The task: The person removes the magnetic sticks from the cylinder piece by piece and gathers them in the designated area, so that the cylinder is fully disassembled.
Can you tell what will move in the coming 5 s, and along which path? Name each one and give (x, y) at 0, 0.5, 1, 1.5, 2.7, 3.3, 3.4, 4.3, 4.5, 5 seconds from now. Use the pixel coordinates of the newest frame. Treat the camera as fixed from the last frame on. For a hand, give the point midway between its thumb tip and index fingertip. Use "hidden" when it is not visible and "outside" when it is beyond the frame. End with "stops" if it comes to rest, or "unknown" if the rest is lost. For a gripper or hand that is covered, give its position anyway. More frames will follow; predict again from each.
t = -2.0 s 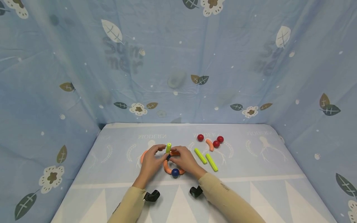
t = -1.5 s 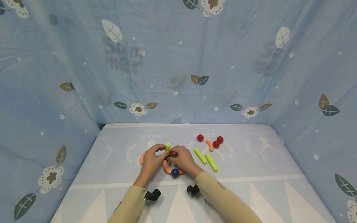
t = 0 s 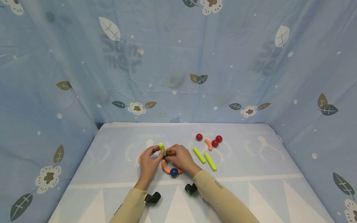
lime green straight stick: (162, 149) (157, 143) (154, 151) (151, 153) (148, 155) stops
left hand: (160, 150) (154, 145) (152, 151) (148, 152) (148, 154) (155, 156) (157, 157) (174, 173) stops
right hand: (164, 155) (163, 156) (163, 156) (163, 156) (166, 155) (175, 162) (176, 163) (178, 171) stops

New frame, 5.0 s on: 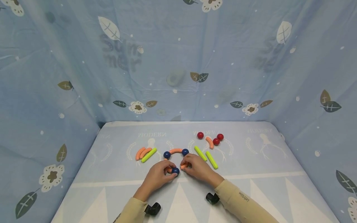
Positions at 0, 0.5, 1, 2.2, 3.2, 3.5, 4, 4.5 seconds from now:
blue magnetic ball: (176, 172) (175, 172) (175, 171) (175, 171) (192, 162) (203, 148) (205, 144) (205, 143)
right hand: (180, 169) (183, 167) (184, 166) (172, 172) (189, 162) (201, 149) (203, 144) (204, 144)

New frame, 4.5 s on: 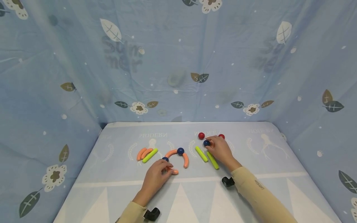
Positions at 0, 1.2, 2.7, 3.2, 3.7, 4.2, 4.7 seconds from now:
orange curved stick: (172, 172) (170, 171) (173, 174) (188, 166) (199, 163) (200, 163) (204, 162)
left hand: (172, 169) (164, 160) stops
right hand: (204, 144) (172, 168) (170, 173) (186, 166) (197, 163) (198, 163) (194, 161)

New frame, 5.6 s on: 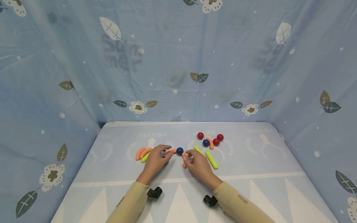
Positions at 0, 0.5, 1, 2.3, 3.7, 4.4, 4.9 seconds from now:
orange curved stick: (185, 160) (185, 160) (185, 158) (187, 160) (220, 154) stops
left hand: (171, 151) (178, 149) (179, 150) (179, 151) (179, 151) (176, 150) (172, 151)
right hand: (183, 158) (182, 158) (182, 157) (184, 161) (218, 154) (216, 151) (207, 153)

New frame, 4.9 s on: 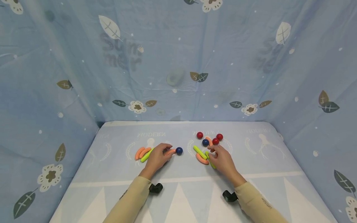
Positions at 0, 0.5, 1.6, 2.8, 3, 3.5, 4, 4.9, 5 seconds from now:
blue magnetic ball: (179, 151) (179, 151) (180, 151) (194, 139) stops
right hand: (207, 153) (187, 154) (177, 152) (191, 139) (193, 139) (194, 141) (194, 141) (191, 146) (190, 147)

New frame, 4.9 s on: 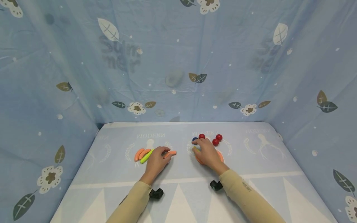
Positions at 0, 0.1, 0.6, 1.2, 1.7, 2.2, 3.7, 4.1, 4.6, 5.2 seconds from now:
blue magnetic ball: hidden hidden (162, 161) (163, 162) (163, 162) (164, 162) (164, 162) (164, 162) (165, 160) (174, 145)
orange curved stick: (171, 153) (171, 153) (171, 153) (168, 155) (172, 158) (174, 158) (186, 155) stops
left hand: (169, 153) (169, 153) (164, 157) (163, 162) (163, 162) (164, 162) (164, 162) (164, 162) (164, 160) (173, 145)
right hand: (191, 146) (190, 148) (180, 153) (169, 156) (169, 158) (171, 159) (185, 155) (186, 155) (188, 156) (187, 163)

